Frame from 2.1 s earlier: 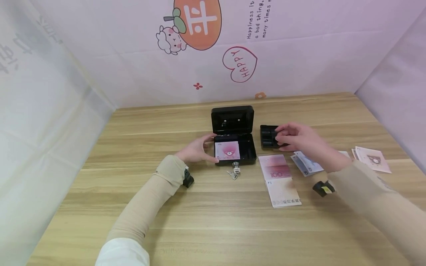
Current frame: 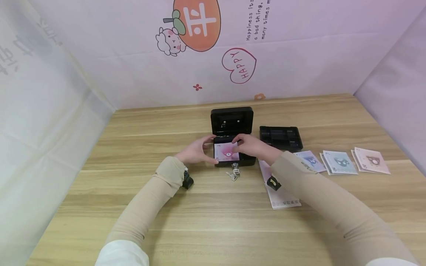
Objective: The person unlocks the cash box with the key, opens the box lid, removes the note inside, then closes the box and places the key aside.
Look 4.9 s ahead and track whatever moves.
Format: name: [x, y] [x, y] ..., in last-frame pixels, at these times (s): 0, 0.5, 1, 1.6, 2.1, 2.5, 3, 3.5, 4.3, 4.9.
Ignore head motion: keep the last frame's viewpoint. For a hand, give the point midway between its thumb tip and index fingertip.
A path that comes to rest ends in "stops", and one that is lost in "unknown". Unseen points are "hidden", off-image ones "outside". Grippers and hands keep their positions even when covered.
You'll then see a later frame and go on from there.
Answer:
pink bear banknotes: [226, 151] [226, 150] [226, 149] [230, 145] [239, 145] [252, 150] [282, 155] [309, 169] [326, 194] [325, 195]
right hand: [236, 147] [238, 145] [238, 142] [244, 138] [254, 136] [267, 142] [296, 145] [323, 158] [337, 183] [336, 183]

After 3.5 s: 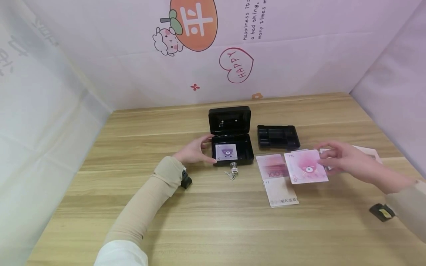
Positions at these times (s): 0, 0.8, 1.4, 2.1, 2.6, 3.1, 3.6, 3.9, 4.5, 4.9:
pink bear banknotes: [306, 166] [323, 191] [322, 191] [320, 196] stops
right hand: [320, 156] [335, 180] [333, 181] [336, 175] [333, 150] [302, 137] [269, 138] [254, 139] [238, 143] [233, 148]

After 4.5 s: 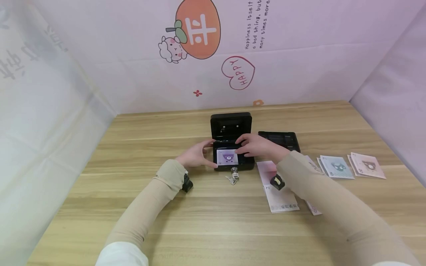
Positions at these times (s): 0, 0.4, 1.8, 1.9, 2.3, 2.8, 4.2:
purple bear banknotes: [227, 157] [227, 157] [225, 157] [225, 157] [224, 156] [224, 150] [254, 140]
right hand: [239, 147] [234, 152] [235, 152] [235, 153] [234, 153] [235, 147] [267, 134]

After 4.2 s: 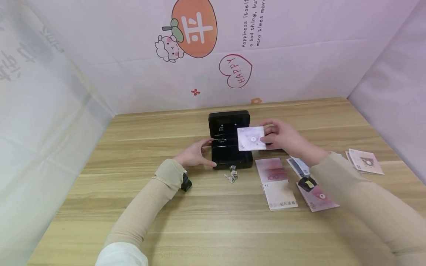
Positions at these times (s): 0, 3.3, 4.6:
purple bear banknotes: [252, 138] [347, 197] [347, 197]
right hand: [264, 132] [359, 171] [292, 135]

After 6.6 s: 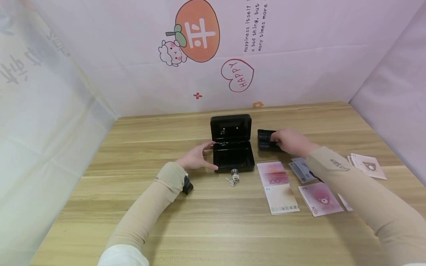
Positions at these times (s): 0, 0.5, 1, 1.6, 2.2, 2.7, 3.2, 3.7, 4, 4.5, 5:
black coin tray: [276, 141] [272, 136] [269, 139] [253, 147] [235, 150] [232, 153] stops
right hand: [280, 143] [276, 137] [274, 141] [257, 149] [240, 151] [234, 153] [234, 156] [234, 156] [234, 156] [236, 149] [249, 119]

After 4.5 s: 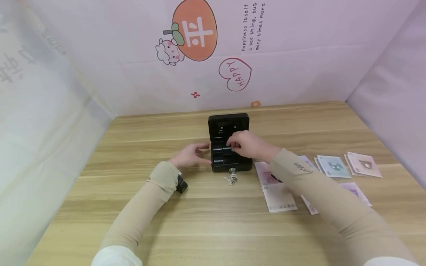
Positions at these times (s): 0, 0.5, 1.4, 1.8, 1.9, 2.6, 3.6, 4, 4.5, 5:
black cash box with hinged lid: [230, 142] [230, 142] [230, 142] [230, 144] [230, 144] [232, 150] stops
left hand: [216, 153] [207, 132] [214, 120] [215, 123] [216, 124] [221, 143] [222, 161] [222, 155] [228, 150] [227, 149]
right hand: [234, 148] [247, 118] [249, 114] [250, 119] [251, 121] [251, 141] [251, 158] [252, 154] [249, 170] [241, 181]

